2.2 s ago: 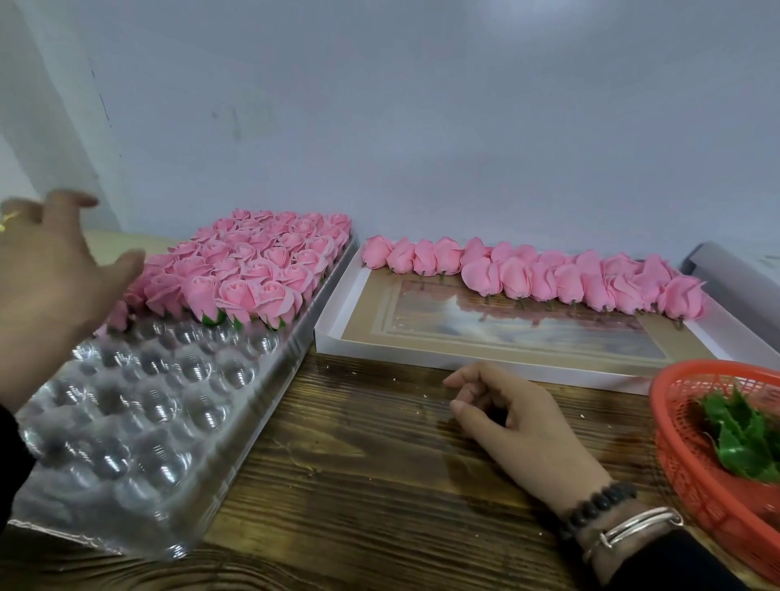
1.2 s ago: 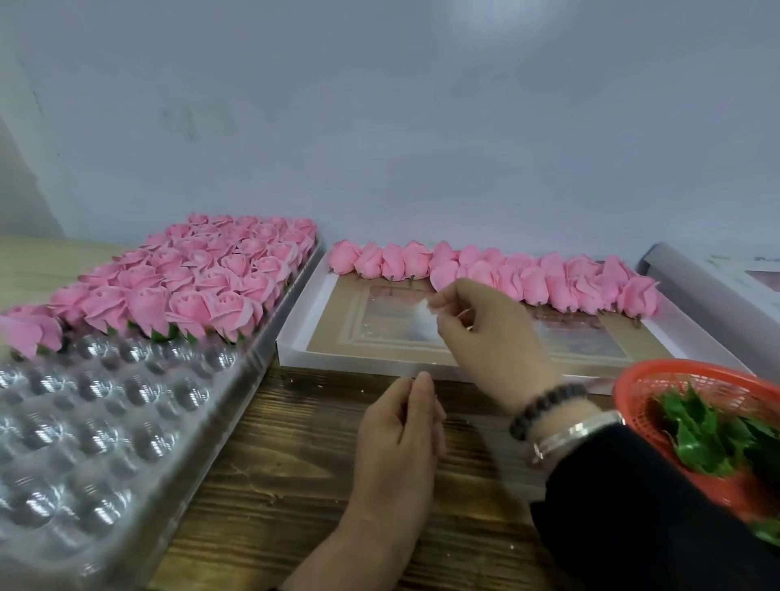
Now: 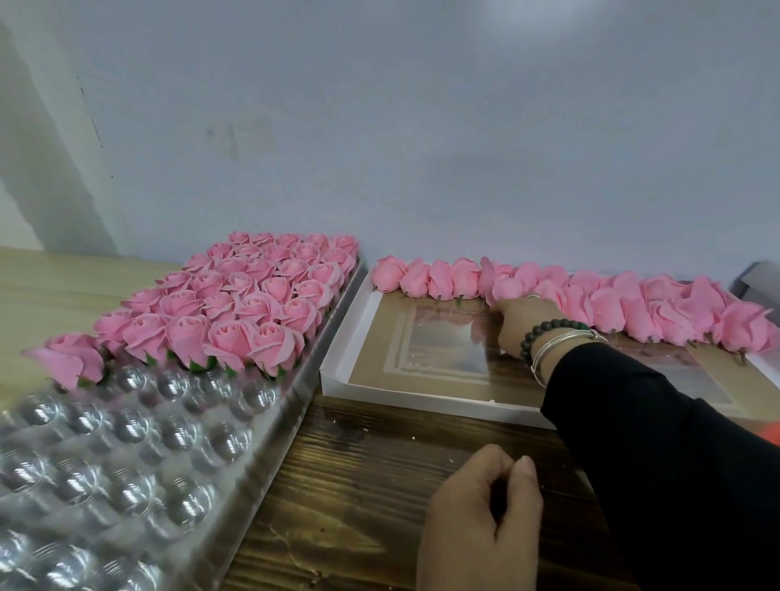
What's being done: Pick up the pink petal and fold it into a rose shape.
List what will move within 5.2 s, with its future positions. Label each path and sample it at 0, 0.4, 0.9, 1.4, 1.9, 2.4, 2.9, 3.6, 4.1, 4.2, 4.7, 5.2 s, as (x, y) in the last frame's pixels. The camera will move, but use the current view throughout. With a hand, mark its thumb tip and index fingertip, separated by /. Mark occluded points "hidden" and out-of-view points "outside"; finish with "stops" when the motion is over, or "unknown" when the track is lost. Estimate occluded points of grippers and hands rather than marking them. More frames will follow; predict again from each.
pink foam rose: (508, 290) (517, 292) (514, 416) (461, 461) (481, 486) (525, 476) (518, 487) (479, 468) (446, 450) (453, 454) (449, 473) (495, 490)
left hand: (523, 449)/(522, 494) (502, 429)/(527, 489) (528, 438)/(552, 426) (489, 441)/(483, 405) (508, 445)/(485, 377) (470, 422)/(489, 387) (551, 537)/(488, 382) (549, 506)/(516, 440) (505, 460)/(503, 430) (513, 466)/(513, 437) (492, 441)/(491, 447) (544, 519)/(488, 367)
right hand: (505, 334)/(498, 311) (498, 344)/(482, 303) (531, 516)/(482, 460) (503, 553)/(453, 533) (484, 506)/(474, 416) (521, 464)/(525, 450) (520, 510)/(505, 474) (529, 493)/(484, 462) (467, 515)/(493, 464) (456, 530)/(478, 454) (472, 485)/(477, 502) (480, 512)/(462, 472)

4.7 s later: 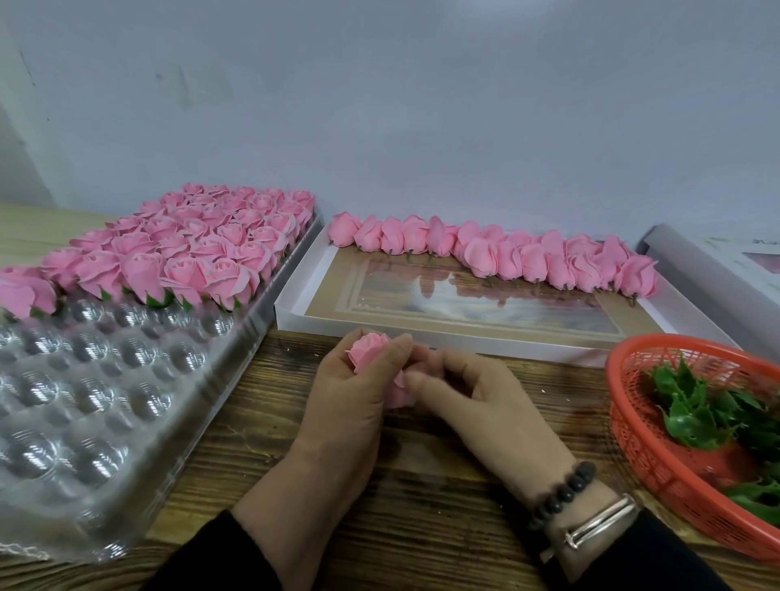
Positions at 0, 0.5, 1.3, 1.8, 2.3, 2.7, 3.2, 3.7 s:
pink foam rose: (379, 366) (416, 379) (422, 387) (424, 385) (447, 365) (420, 389) (375, 364) (365, 353)
left hand: (414, 342)/(417, 352) (456, 406)/(418, 290) (456, 405)/(433, 302) (467, 414)/(432, 282) (485, 417)/(426, 302) (457, 400)/(467, 386) (427, 333)/(440, 327) (420, 345)/(421, 365)
right hand: (398, 376)/(401, 388) (404, 398)/(389, 365) (408, 399)/(400, 387) (402, 397)/(401, 383) (457, 355)/(457, 349) (407, 397)/(396, 381) (381, 407)/(384, 354) (402, 378)/(405, 375)

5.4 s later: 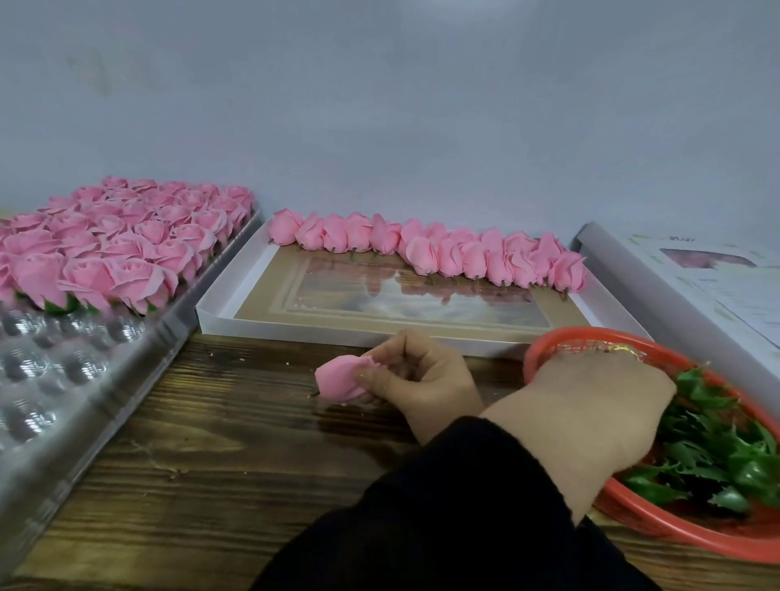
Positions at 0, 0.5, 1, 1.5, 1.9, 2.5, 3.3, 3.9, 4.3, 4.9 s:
pink foam rose: (344, 379) (345, 378) (361, 361) (378, 344) (362, 349) (339, 337) (340, 362) (337, 360) (343, 357) (335, 359)
green plastic calyx: hidden hidden (380, 331) (298, 376) (298, 365) (300, 367) (304, 367) (304, 368) (312, 366) (305, 366)
right hand: (350, 373)/(359, 367) (349, 376)/(360, 363) (360, 365)/(370, 365) (395, 345)/(401, 339) (380, 351)/(385, 342) (349, 345)/(360, 333) (331, 363)/(340, 353) (335, 364)/(343, 362) (338, 361)/(351, 356) (332, 367)/(338, 368)

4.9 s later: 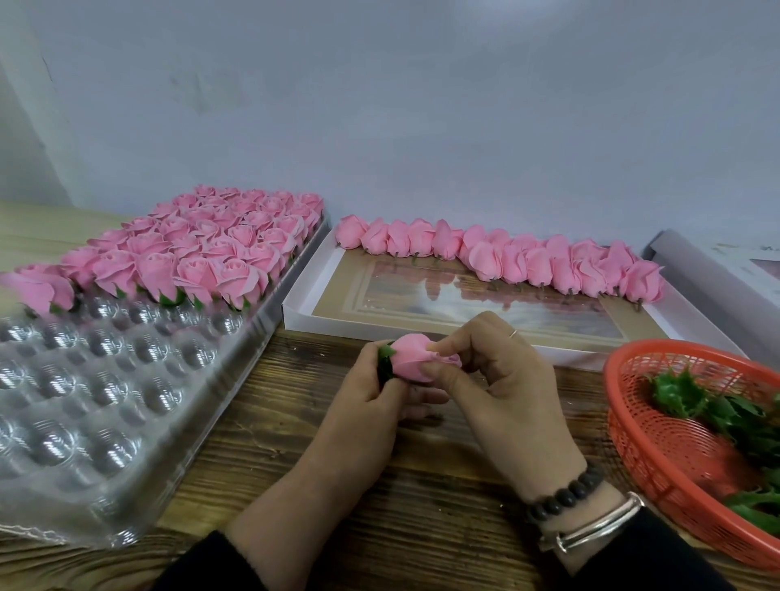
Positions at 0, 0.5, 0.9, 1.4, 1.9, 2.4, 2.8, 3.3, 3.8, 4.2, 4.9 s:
pink foam rose: (420, 358) (429, 347) (423, 351) (417, 362) (393, 378) (358, 366) (362, 365) (372, 363) (356, 367) (356, 361) (358, 357)
green plastic calyx: (385, 363) (389, 347) (388, 356) (390, 359) (393, 371) (397, 384) (397, 380) (411, 375) (391, 386) (386, 374) (387, 381)
left hand: (413, 370)/(428, 346) (400, 364)/(425, 340) (414, 368)/(435, 341) (442, 390)/(424, 349) (446, 381)/(447, 390) (378, 324)/(391, 377) (379, 317)/(419, 321) (405, 319)/(439, 343) (376, 322)/(417, 344) (377, 317)/(408, 338) (395, 333)/(394, 371)
right hand: (416, 365)/(425, 366) (432, 352)/(452, 354) (420, 360)/(435, 363) (412, 366)/(420, 360) (381, 376)/(381, 353) (377, 406)/(388, 368) (374, 403)/(389, 365) (366, 389)/(383, 362) (362, 400)/(372, 367) (359, 394)/(385, 366) (376, 386)/(392, 363)

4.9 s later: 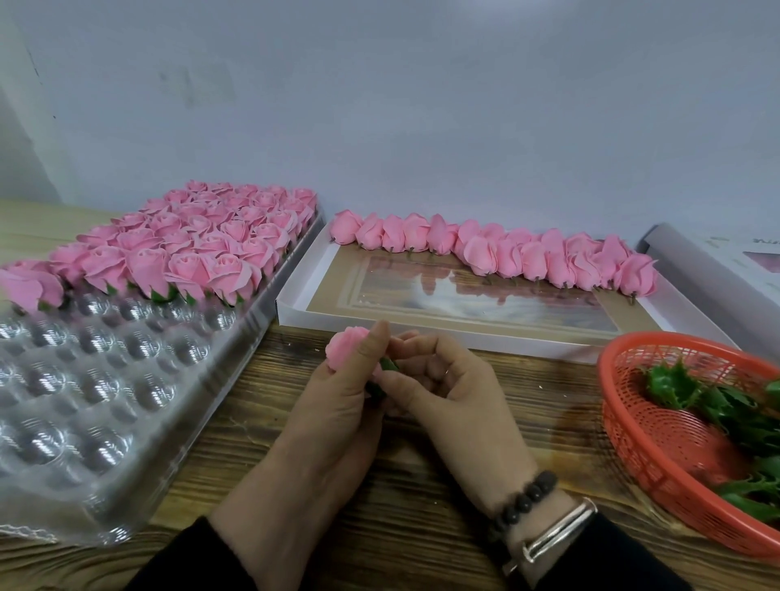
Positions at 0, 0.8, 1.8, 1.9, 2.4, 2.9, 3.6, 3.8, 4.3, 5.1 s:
pink foam rose: (352, 352) (363, 356) (399, 381) (397, 378) (398, 378) (402, 380) (401, 375) (403, 371) (406, 380) (409, 390)
left hand: (389, 327)/(388, 365) (409, 362)/(413, 352) (431, 397)/(426, 380) (424, 396)/(431, 385) (422, 398)/(432, 348) (432, 409)/(419, 383) (421, 387)/(436, 378) (419, 385)/(418, 348) (443, 407)/(417, 309) (431, 405)/(441, 407)
right hand: (371, 381)/(386, 358) (381, 368)/(391, 337) (375, 379)/(382, 378) (372, 386)/(376, 382) (373, 400)/(377, 368) (380, 394)/(394, 371) (368, 413)/(382, 350) (365, 414)/(385, 341) (373, 408)/(380, 368) (366, 409)/(374, 396)

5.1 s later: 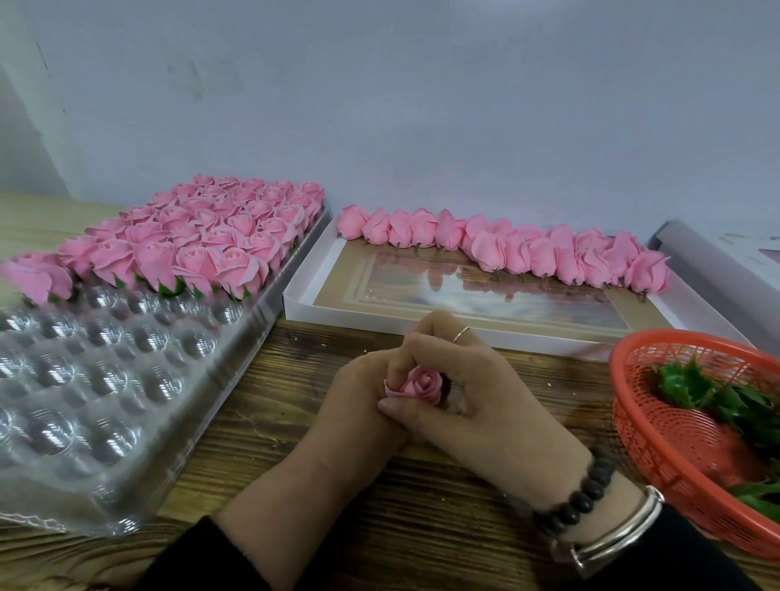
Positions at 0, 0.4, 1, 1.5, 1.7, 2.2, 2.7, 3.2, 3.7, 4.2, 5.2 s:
pink foam rose: (417, 385) (412, 374) (407, 374) (415, 380) (420, 367) (424, 371) (412, 383) (408, 376) (418, 397) (400, 363) (420, 377)
left hand: (439, 401)/(449, 403) (445, 393)/(456, 391) (445, 406)/(458, 409) (458, 436)/(460, 361) (447, 417)/(442, 360) (446, 413)/(454, 348) (443, 429)/(446, 399) (444, 407)/(450, 404) (460, 383)/(481, 378) (434, 366)/(449, 371) (466, 383)/(475, 375)
right hand: (374, 403)/(381, 390) (373, 395)/(383, 346) (378, 408)/(370, 357) (389, 397)/(387, 393) (405, 377)/(406, 365) (402, 380)/(401, 375) (384, 398)/(380, 384) (383, 396)/(371, 367) (397, 335)/(358, 345) (360, 389)/(362, 319) (368, 421)/(377, 312)

